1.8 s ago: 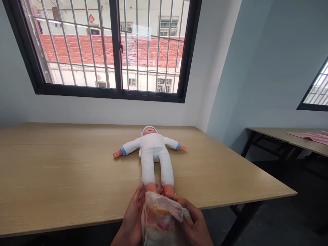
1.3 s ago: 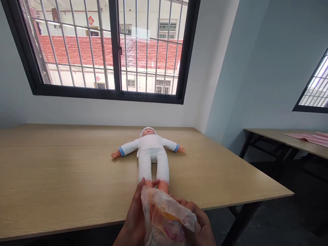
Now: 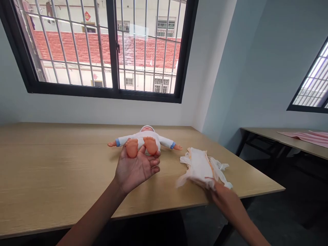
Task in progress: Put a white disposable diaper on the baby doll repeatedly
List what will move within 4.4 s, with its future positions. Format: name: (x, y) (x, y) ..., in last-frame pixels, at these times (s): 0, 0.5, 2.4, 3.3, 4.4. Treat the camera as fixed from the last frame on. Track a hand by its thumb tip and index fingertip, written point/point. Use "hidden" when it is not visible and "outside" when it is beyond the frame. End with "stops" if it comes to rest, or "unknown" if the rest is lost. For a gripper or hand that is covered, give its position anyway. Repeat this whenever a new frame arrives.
baby doll in white outfit: (145, 141) (145, 142) (149, 151) stops
white disposable diaper: (201, 168) (220, 155) hidden (150, 175) (150, 175)
left hand: (138, 140)/(155, 142) (138, 140)/(155, 142) (146, 180)/(159, 177) (142, 208)/(162, 224) (144, 145)/(144, 148)
right hand: (215, 188)/(207, 184) (231, 165)/(224, 159) unknown

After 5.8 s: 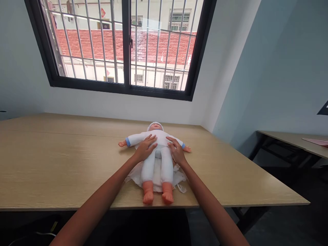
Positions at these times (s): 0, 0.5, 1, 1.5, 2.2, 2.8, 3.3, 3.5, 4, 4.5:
left hand: (156, 143)/(159, 140) (149, 135)/(156, 147) (152, 141)/(154, 140) (150, 139)/(149, 145) (148, 139)/(151, 141) (146, 137)/(148, 142) (146, 135)/(149, 140) (144, 134)/(148, 142) (143, 133)/(146, 142) (141, 132)/(145, 143)
right hand: (168, 143)/(165, 140) (168, 142)/(163, 145) (168, 144)/(166, 141) (168, 142)/(168, 148) (170, 140)/(164, 142) (171, 140)/(166, 144) stops

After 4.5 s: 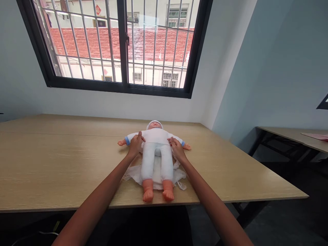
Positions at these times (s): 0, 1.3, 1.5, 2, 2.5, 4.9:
white disposable diaper: (157, 169) (157, 169) (157, 169) (157, 169) (157, 169) (158, 141)
left hand: (140, 131)/(145, 141) (141, 132)/(144, 143) (142, 132)/(143, 143) (154, 165)/(156, 151) (137, 165)/(144, 166) (152, 137)/(150, 139)
right hand: (171, 137)/(166, 142) (172, 137)/(169, 145) (172, 137)/(169, 145) (160, 166)/(165, 145) (175, 170)/(166, 166) (172, 136)/(172, 141)

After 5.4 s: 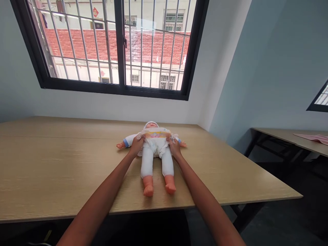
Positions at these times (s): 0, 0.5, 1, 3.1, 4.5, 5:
white disposable diaper: (155, 141) (155, 144) (155, 144) (154, 146) (150, 146) (150, 146)
left hand: (146, 136)/(147, 138) (145, 139)/(145, 143) (132, 138)/(132, 136) (165, 145)/(164, 137) (172, 151)/(171, 150) (174, 151)/(170, 148)

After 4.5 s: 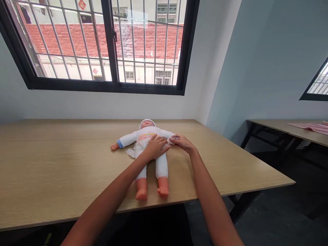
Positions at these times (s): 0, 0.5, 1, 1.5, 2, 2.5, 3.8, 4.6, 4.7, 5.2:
left hand: (169, 147)/(169, 146) (171, 147)/(167, 144) (171, 148)/(167, 145) (172, 147)/(169, 152) (163, 138)/(161, 140) (163, 138)/(161, 136) (172, 150)/(170, 153) (152, 132)/(154, 133) (141, 132)/(143, 133) (135, 150)/(134, 151)
right hand: (169, 140)/(171, 139) (169, 139)/(171, 139) (168, 141)/(170, 139) (169, 138)/(171, 134) (168, 136)/(171, 134) (168, 136)/(170, 134) (162, 131)/(161, 132) (166, 132)/(166, 137) (166, 132)/(167, 136) (140, 141)/(141, 143)

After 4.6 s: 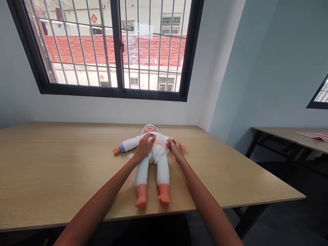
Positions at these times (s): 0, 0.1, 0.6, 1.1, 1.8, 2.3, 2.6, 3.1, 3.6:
left hand: (154, 137)/(156, 138) (143, 137)/(145, 138) (137, 155)/(136, 155) (133, 148)/(131, 151) (130, 153)/(130, 149) (128, 146)/(127, 142) (133, 143)/(131, 140) (146, 148)/(146, 143) (146, 148)/(148, 143)
right hand: (168, 138)/(168, 142) (168, 138)/(169, 142) (142, 146)/(143, 148) (135, 148)/(137, 146) (138, 142)/(141, 142) (136, 144)/(136, 141) (135, 145)/(135, 143) (150, 137)/(150, 134) (153, 138)/(154, 135)

